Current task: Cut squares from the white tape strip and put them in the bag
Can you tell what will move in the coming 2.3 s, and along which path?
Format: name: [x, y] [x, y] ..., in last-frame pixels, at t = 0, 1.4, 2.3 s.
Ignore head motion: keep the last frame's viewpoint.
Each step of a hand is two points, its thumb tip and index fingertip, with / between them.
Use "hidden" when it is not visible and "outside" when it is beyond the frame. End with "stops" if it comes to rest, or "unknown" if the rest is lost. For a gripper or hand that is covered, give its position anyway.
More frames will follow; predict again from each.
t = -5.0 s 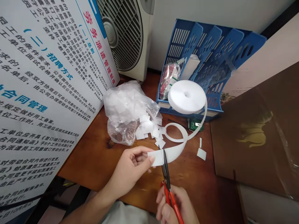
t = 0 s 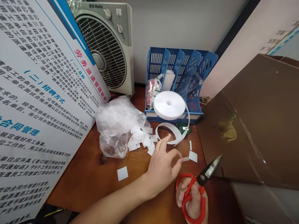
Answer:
red-handled scissors: [200, 180] [183, 176] [186, 177]
white tape strip: [177, 134] [177, 162] [176, 157]
white tape square: [185, 159] [156, 184] [156, 173]
left hand: [179, 161]/[181, 160] [153, 183]/[149, 185] [156, 173]/[159, 168]
right hand: [180, 176]/[179, 171] [164, 172]/[167, 190] [163, 178]/[165, 173]

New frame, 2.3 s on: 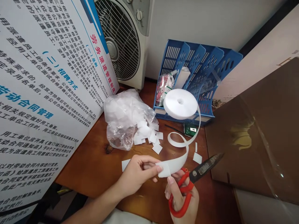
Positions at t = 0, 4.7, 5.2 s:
white tape strip: [185, 157] [172, 144] [172, 142]
white tape square: [163, 169] [151, 161] [138, 137]
left hand: [164, 169]/[166, 165] [152, 160]/[154, 155] [143, 141]/[143, 141]

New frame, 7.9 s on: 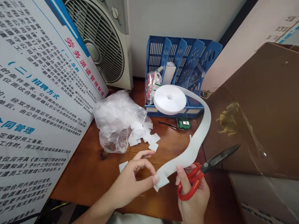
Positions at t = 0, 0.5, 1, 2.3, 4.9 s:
red-handled scissors: [202, 170] [198, 164] [188, 170] [188, 164] hidden
white tape strip: [195, 144] [204, 144] [206, 139] [198, 142] [184, 140]
white tape square: [162, 181] [162, 191] [166, 171] [160, 165] [152, 161]
left hand: [159, 180]/[156, 179] [155, 190]/[158, 197] [163, 169]/[159, 171] [164, 171]/[165, 165] [151, 160]/[154, 158]
right hand: [177, 167]/[182, 166] [177, 162]/[182, 165] [175, 170]/[172, 177] [168, 165]/[172, 171] unknown

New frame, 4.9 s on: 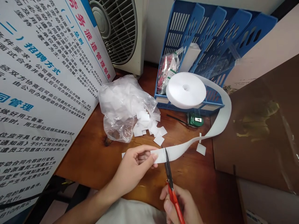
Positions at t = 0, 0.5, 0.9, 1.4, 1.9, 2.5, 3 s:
red-handled scissors: hidden hidden hidden [169, 184] [169, 185] [168, 185] [194, 171]
white tape strip: [199, 139] [198, 139] [199, 139] [199, 138] [199, 137] [209, 130] [209, 130]
white tape square: [159, 156] [159, 157] [160, 157] [159, 156] [159, 157] [158, 157] [151, 144]
white tape square: hidden hidden hidden hidden hidden [158, 158] [157, 144]
left hand: [158, 156]/[161, 153] [159, 155]/[162, 150] [160, 156]/[163, 150] [160, 156]/[163, 151] [160, 156]/[163, 151] [160, 156]/[161, 155] [151, 147]/[152, 147]

